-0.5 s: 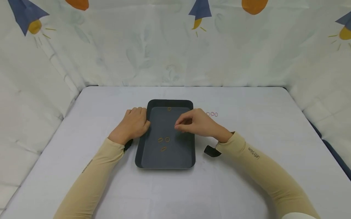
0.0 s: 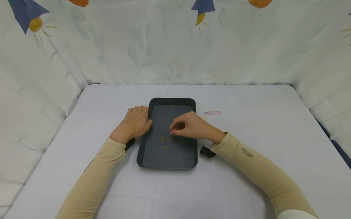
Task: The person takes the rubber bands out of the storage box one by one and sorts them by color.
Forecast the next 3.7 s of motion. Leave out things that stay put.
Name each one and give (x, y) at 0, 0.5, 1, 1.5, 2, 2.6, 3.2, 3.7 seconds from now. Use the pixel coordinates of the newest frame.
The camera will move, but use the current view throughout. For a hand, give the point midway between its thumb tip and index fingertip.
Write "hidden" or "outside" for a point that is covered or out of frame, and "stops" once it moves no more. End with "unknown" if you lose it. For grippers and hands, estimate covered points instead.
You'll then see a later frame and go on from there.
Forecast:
right hand: (165, 135) (162, 138) (162, 140) (163, 141) (164, 142) (165, 143) (164, 142) (164, 139)

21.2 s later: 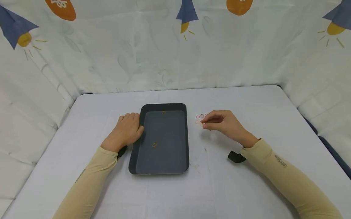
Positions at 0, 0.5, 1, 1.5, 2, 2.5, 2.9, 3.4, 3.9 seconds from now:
small yellow rubber band: (202, 125) (207, 123) stops
right hand: (198, 125) (204, 123) (206, 121) (204, 119) (203, 120) (203, 120) (203, 120) (204, 117) (200, 113)

